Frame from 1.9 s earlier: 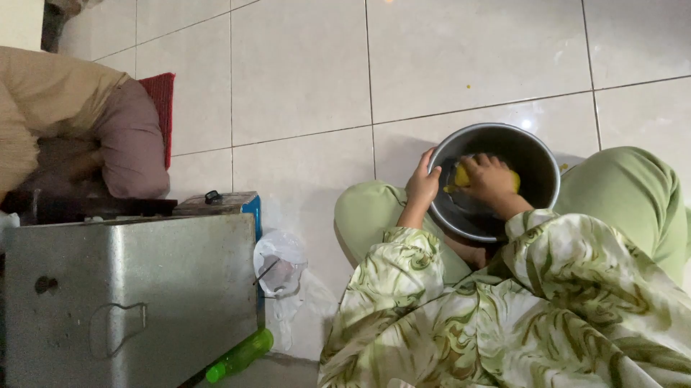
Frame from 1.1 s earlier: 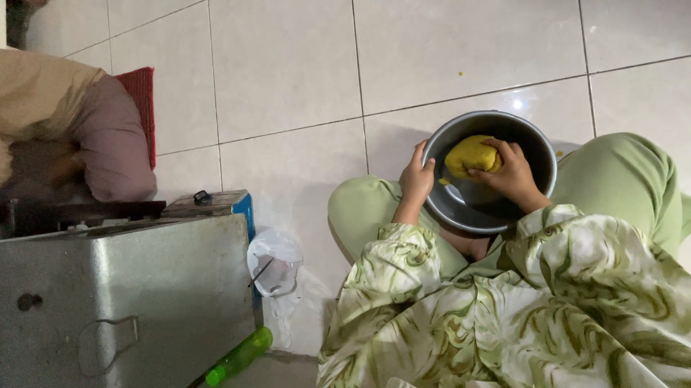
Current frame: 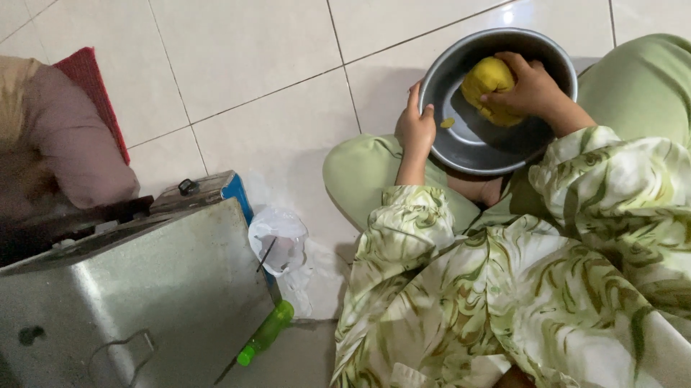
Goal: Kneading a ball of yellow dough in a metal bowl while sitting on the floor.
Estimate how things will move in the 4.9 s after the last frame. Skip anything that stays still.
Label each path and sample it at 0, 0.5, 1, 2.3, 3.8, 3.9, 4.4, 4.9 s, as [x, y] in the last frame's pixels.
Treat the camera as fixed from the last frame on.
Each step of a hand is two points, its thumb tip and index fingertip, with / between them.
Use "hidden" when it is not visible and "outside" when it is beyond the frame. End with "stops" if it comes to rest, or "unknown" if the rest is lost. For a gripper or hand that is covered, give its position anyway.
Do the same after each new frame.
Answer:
yellow dough ball: [491, 91] [486, 91] [473, 123] [480, 95] [475, 92] [477, 95] [484, 125] [479, 115]
round metal bowl: [498, 101] [499, 100] [502, 102] [498, 95] [495, 108] [497, 109] [489, 117] [489, 117]
left hand: [427, 110]/[419, 83] [431, 102]/[425, 79] [435, 102]/[428, 79] [440, 93]/[425, 77] [434, 100]/[424, 84] [433, 102]/[425, 87] [467, 137]/[482, 96] [466, 132]/[487, 92]
right hand: [488, 102]/[500, 54] [479, 95]/[501, 60] [482, 143]/[458, 112] [476, 118]/[481, 64] [473, 120]/[470, 71] [477, 120]/[474, 72] [481, 152]/[485, 102] [475, 135]/[487, 94]

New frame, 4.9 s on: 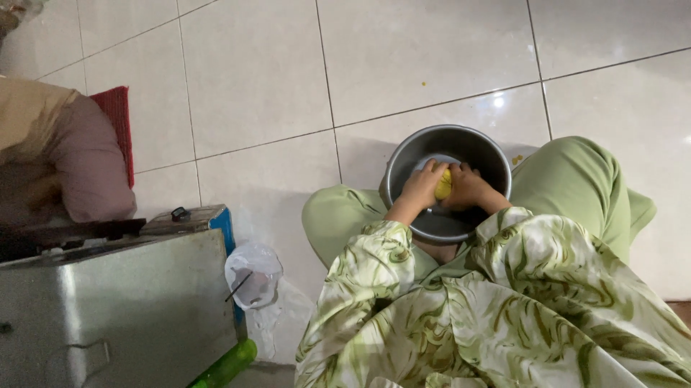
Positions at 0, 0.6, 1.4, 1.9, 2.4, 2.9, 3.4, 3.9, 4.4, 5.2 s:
left hand: [429, 196]/[447, 165] [434, 197]/[444, 162] [426, 210]/[433, 173] [430, 196]/[435, 162] [424, 210]/[429, 173] [429, 209]/[429, 176] [419, 199]/[429, 168] [426, 206]/[429, 169] [425, 198]/[435, 164] [428, 200]/[437, 170]
right hand: [441, 200]/[453, 167] [449, 206]/[453, 166] [439, 212]/[440, 167] [443, 203]/[443, 162] [439, 216]/[433, 171] [440, 213]/[439, 174] [443, 204]/[441, 170] [450, 207]/[450, 172] [440, 203]/[444, 161] [447, 209]/[449, 168]

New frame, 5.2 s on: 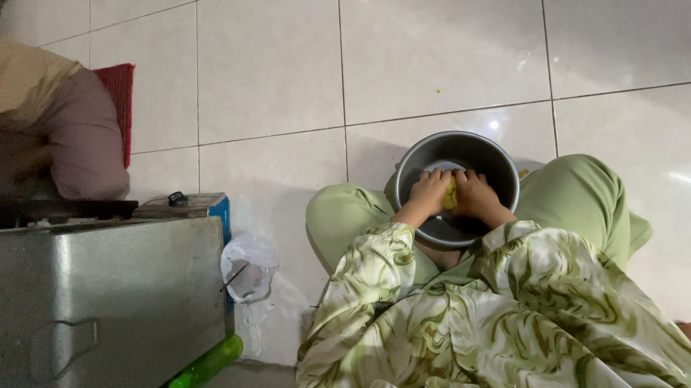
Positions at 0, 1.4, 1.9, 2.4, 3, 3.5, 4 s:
yellow dough ball: [449, 193] [437, 192] [468, 203] [447, 178] [444, 199] [445, 184] [445, 185]
left hand: [434, 203]/[446, 173] [402, 169]/[403, 148] [404, 170]/[410, 144] [406, 167]/[411, 141] [405, 170]/[410, 145] [407, 168]/[409, 145] [409, 162]/[411, 142]
right hand: [452, 214]/[457, 173] [428, 207]/[414, 178] [459, 227]/[455, 188] [432, 192]/[440, 167] [435, 219]/[433, 189] [431, 186]/[438, 162] [429, 197]/[436, 174]

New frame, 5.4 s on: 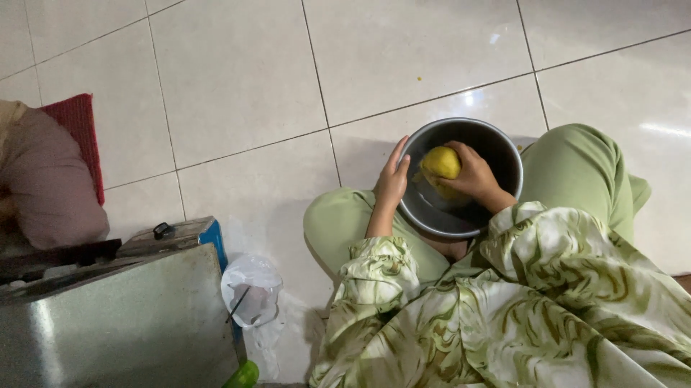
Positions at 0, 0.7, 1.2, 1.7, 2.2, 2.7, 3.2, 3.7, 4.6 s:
yellow dough ball: [445, 170] [436, 178] [448, 183] [448, 180] [444, 168] [438, 165] [434, 186] [436, 170] [454, 154]
round metal bowl: [459, 178] [459, 176] [458, 173] [460, 174] [456, 172] [456, 169] [458, 170] [458, 168] [458, 164]
left hand: [407, 155]/[407, 135] [407, 153]/[409, 132] [404, 154]/[405, 132] [408, 155]/[410, 134] [409, 147]/[405, 133] [409, 142]/[410, 127] [407, 149]/[408, 130] [407, 152]/[403, 131] [416, 142]/[411, 129]
right hand: [439, 182]/[447, 143] [425, 188]/[428, 157] [455, 208]/[449, 164] [437, 193]/[445, 162] [446, 189]/[448, 142] [424, 178]/[439, 139] [434, 202]/[424, 168] [435, 186]/[435, 147] [441, 152]/[467, 129]

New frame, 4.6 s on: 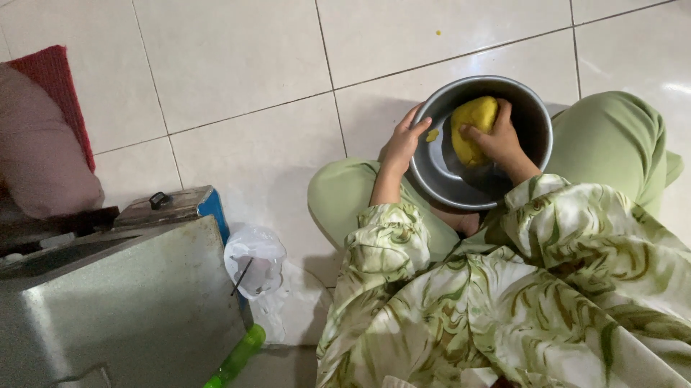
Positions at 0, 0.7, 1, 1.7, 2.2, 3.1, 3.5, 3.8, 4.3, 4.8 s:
yellow dough ball: [475, 129] [463, 150] [473, 131] [459, 156] [453, 158] [484, 142] [461, 145] [480, 132] [449, 146] [461, 140]
left hand: [434, 116]/[429, 100] [427, 125]/[428, 109] [429, 121]/[428, 106] [431, 127]/[426, 113] [433, 124]/[429, 111] [423, 136]/[420, 119] [427, 134]/[424, 113] [425, 137]/[420, 114] [424, 125]/[416, 110] [427, 124]/[419, 108]
right hand: [460, 127]/[492, 100] [468, 168]/[452, 130] [470, 147]/[472, 109] [457, 173]/[452, 137] [456, 176]/[445, 146] [478, 151]/[490, 104] [458, 161]/[454, 125] [471, 141]/[484, 100] [441, 169]/[445, 119] [453, 155]/[460, 112]

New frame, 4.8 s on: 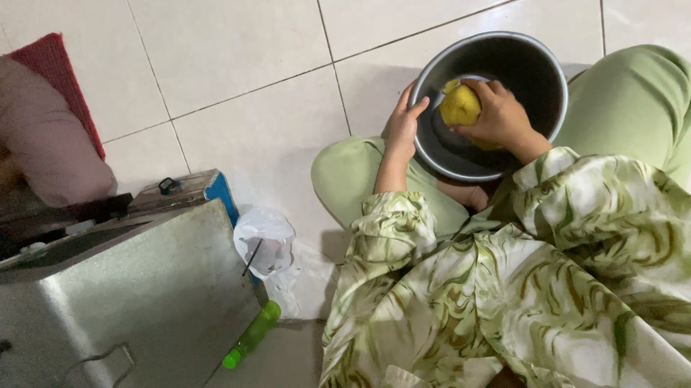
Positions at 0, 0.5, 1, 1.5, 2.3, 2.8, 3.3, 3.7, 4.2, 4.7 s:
yellow dough ball: [468, 111] [462, 100] [471, 125] [466, 118] [476, 119] [453, 136] [490, 101] [463, 135] [479, 141] [500, 130]
round metal bowl: [488, 106] [490, 107] [491, 112] [492, 127] [492, 119] stops
left hand: [430, 96]/[420, 79] [428, 94]/[422, 80] [430, 94]/[426, 69] [432, 106]/[431, 80] [437, 98]/[430, 78] [431, 103]/[425, 84] [440, 104]/[432, 86] [438, 108]/[430, 88] [479, 172]/[499, 137] [490, 154]/[514, 112]
right hand: [459, 128]/[466, 80] [466, 128]/[453, 90] [461, 144]/[449, 106] [451, 140]/[464, 96] [462, 128]/[494, 76] [458, 161]/[449, 119] [477, 122]/[491, 72] [461, 157]/[454, 116] [540, 89]/[541, 73] [542, 84]/[553, 50]

